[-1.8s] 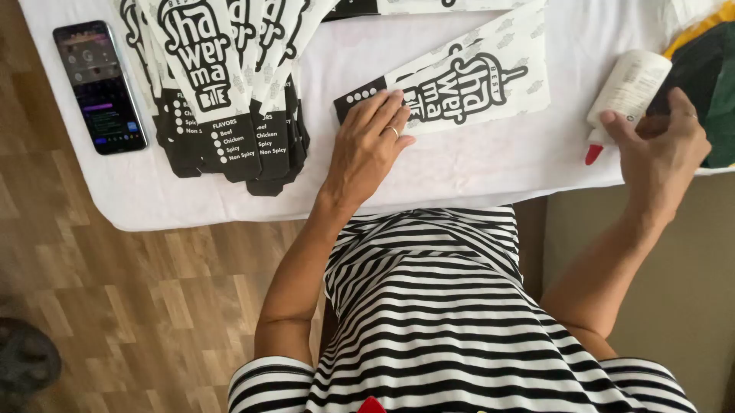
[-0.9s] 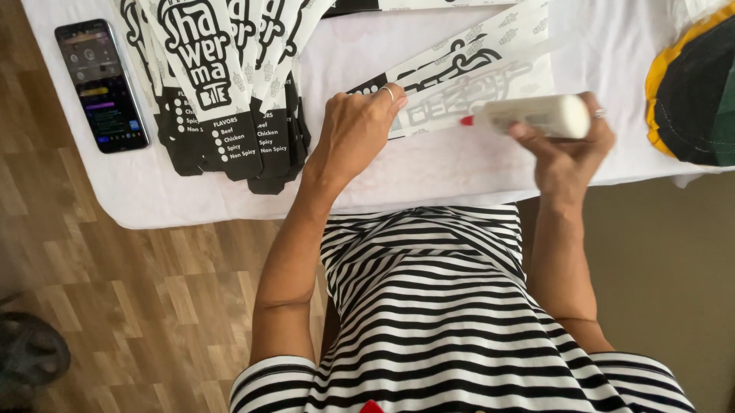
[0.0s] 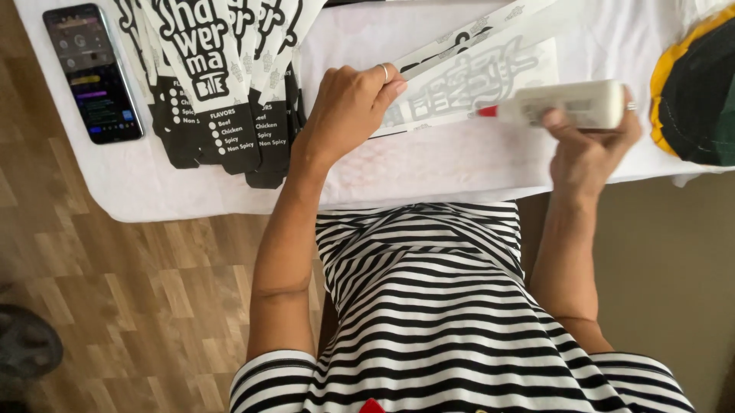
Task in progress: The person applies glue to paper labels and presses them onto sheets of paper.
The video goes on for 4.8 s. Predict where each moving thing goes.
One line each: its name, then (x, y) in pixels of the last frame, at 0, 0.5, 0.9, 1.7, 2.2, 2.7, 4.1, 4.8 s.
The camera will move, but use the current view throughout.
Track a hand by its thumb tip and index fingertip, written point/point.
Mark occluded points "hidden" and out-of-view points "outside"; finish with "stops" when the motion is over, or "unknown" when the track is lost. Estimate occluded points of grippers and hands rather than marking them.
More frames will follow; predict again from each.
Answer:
white glue bottle with red tip: (560, 107) (416, 117) (612, 85) (646, 94) (646, 94) (646, 94) (511, 104) (652, 84)
printed shawarma paper wrapper: (457, 78) (461, 70) (459, 80) (454, 85) (454, 85) (318, 58) (180, 64) (180, 64)
printed shawarma paper wrapper: (447, 45) (447, 45) (447, 45) (447, 45) (447, 45) (447, 45) (459, 64) (459, 71)
left hand: (400, 83)/(388, 94) (395, 73)/(390, 81) (412, 135)/(422, 95) (362, 168)/(365, 132) (440, 121)/(403, 66) (270, 80)/(293, 46) (406, 82)/(399, 87) (403, 79)/(393, 88)
right hand: (549, 114)/(620, 89) (404, 129)/(441, 125) (624, 74)/(647, 66) (511, 142)/(561, 81) (515, 140)/(565, 84) (587, 124)/(598, 97) (491, 112)/(529, 106) (637, 86)/(718, 76)

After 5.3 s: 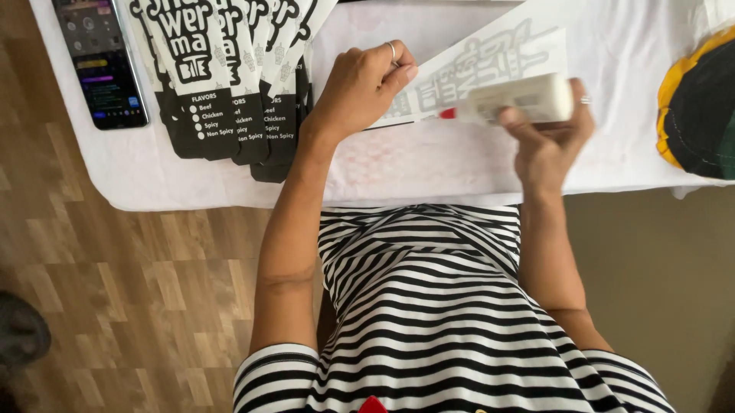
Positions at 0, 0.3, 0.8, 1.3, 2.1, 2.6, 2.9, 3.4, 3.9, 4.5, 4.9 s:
white glue bottle with red tip: (514, 102) (425, 105) (621, 103) (657, 106) (657, 106) (657, 106) (657, 106) (657, 106) (657, 106) (659, 106) (674, 114)
printed shawarma paper wrapper: (469, 67) (470, 62) (466, 76) (466, 75) (461, 76) (462, 80) (465, 76) (458, 72) (313, 93) (211, 40) (211, 40)
printed shawarma paper wrapper: hidden hidden hidden hidden hidden hidden hidden outside (480, 50) (462, 79) (461, 73)
left hand: (410, 69)/(398, 79) (408, 67)/(399, 75) (429, 115)/(427, 109) (427, 113)/(429, 113) (371, 159)/(388, 137) (438, 108)/(424, 63) (396, 125)/(364, 79) (437, 111)/(397, 65) (285, 155)/(271, 110) (312, 56)/(282, 27) (415, 120)/(419, 97)
right hand: (501, 114)/(537, 94) (414, 118)/(446, 107) (625, 87)/(665, 90) (526, 99)/(522, 99) (508, 130)/(534, 75) (448, 92)/(452, 48) (523, 52)/outside outside (514, 80)/(505, 66) (639, 120)/(702, 98) (650, 119)/(674, 126)

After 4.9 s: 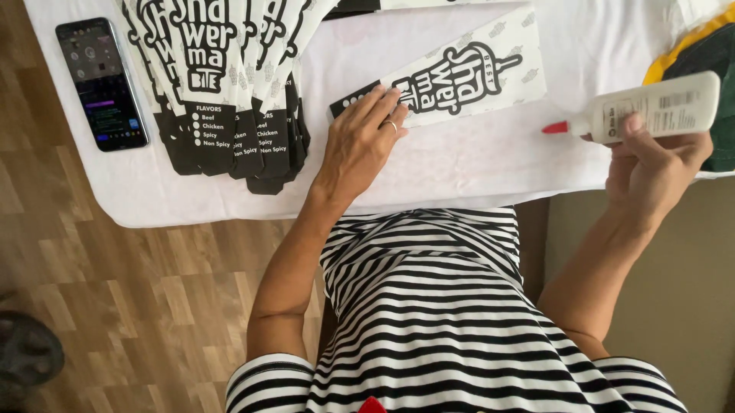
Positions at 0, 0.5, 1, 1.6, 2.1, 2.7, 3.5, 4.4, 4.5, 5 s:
white glue bottle with red tip: (645, 111) (510, 116) (658, 99) (523, 103) (389, 117) (627, 92) (626, 98) stops
left hand: (402, 129)/(404, 107) (394, 99)/(389, 99) (391, 95)/(384, 103) (382, 86)/(373, 97) (381, 78)/(373, 88) (400, 125)/(403, 121) (407, 123)/(401, 127) (378, 125)/(379, 135) (379, 126)/(380, 134) (403, 145)/(401, 128)
right hand: (627, 117)/(650, 122) (493, 127)/(530, 109) (640, 104)/(709, 84) (509, 112)/(548, 101) (383, 126)/(405, 125) (640, 78)/(645, 68) (508, 98)/(504, 107) (509, 92)/(505, 107) (508, 93)/(504, 108) (459, 120)/(457, 109)

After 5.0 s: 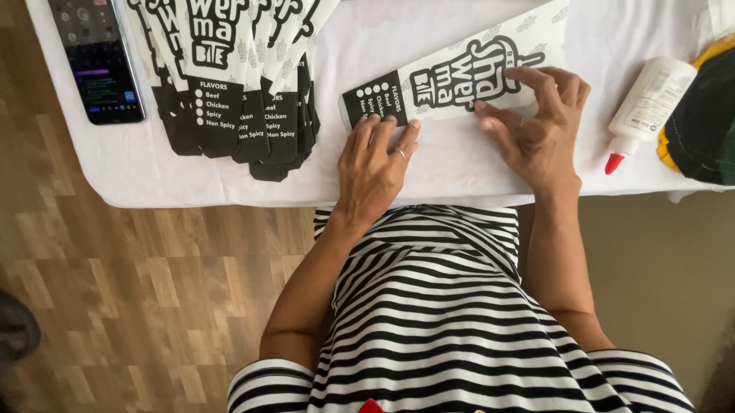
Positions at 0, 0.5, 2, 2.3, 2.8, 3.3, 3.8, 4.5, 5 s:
white glue bottle with red tip: (650, 106) (650, 106) (650, 106) (650, 106) (650, 95) (644, 111) (566, 99) (652, 95) (476, 98)
printed shawarma paper wrapper: (459, 80) (460, 78) (412, 42) (163, 5) (225, 48) stops
printed shawarma paper wrapper: hidden hidden outside outside (478, 62) (483, 67) (486, 68) (484, 71) (489, 58)
left hand: (416, 139)/(416, 122) (439, 99)/(427, 62) (371, 109)/(356, 101) (189, 84)/(162, 39) (431, 113)/(440, 72) (424, 90)/(434, 85) (413, 73)/(418, 87) (431, 74)/(420, 85) (420, 54)/(390, 64)
right hand: (479, 118)/(476, 106) (449, 107)/(479, 35) (544, 5)/outside (522, 12)/outside (650, 100)/(655, 73) (620, 122)/(672, 114) (543, 111)/(580, 104) (631, 97)/(701, 86) (461, 113)/(477, 94)

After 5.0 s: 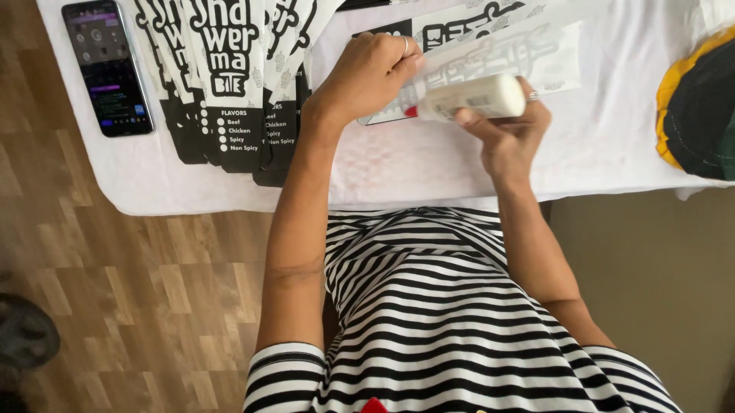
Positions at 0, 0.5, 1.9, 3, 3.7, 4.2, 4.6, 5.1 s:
white glue bottle with red tip: (471, 99) (552, 77) (650, 97) (677, 96) (511, 94) (676, 87) (634, 84) (440, 93)
printed shawarma paper wrapper: (482, 60) (472, 69) (480, 72) (219, 61) stops
printed shawarma paper wrapper: (450, 30) (450, 30) (450, 30) (463, 59) (465, 59) (467, 64) (468, 64) (464, 50)
left hand: (416, 59)/(386, 69) (422, 98)/(432, 75) (455, 100)/(431, 60) (411, 99)/(418, 60) (404, 71)/(396, 75) (402, 68)/(392, 77) (404, 63)/(390, 73) (396, 54)/(389, 60)
right hand: (457, 114)/(473, 95) (546, 82)/(559, 66) (519, 119)/(585, 77) (644, 115)/(666, 108) (491, 104)/(533, 104) (653, 93)/outside (614, 87)/(684, 68) (425, 108)/(455, 100)

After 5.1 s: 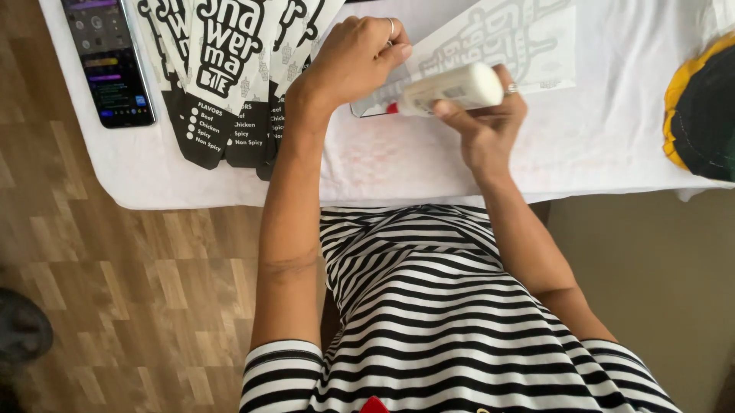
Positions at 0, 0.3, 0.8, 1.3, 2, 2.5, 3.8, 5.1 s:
white glue bottle with red tip: (448, 92) (464, 81) (653, 88) (654, 105) (654, 105) (654, 105) (668, 107) (651, 112)
printed shawarma paper wrapper: (473, 48) (478, 42) (470, 65) (473, 67) (461, 84) (465, 88) (242, 22) (242, 22)
left hand: (404, 51)/(398, 56) (412, 65)/(409, 65) (417, 128)/(436, 100) (412, 122)/(425, 104) (421, 117)/(402, 93) (447, 127)/(415, 97) (424, 117)/(429, 86) (415, 71)/(404, 73)
right hand: (434, 106)/(464, 99) (448, 95)/(461, 85) (660, 73)/(700, 54) (537, 125)/(583, 79) outside/(540, 1) outside/(548, 8) (652, 111)/(677, 111) (639, 115)/(688, 136)

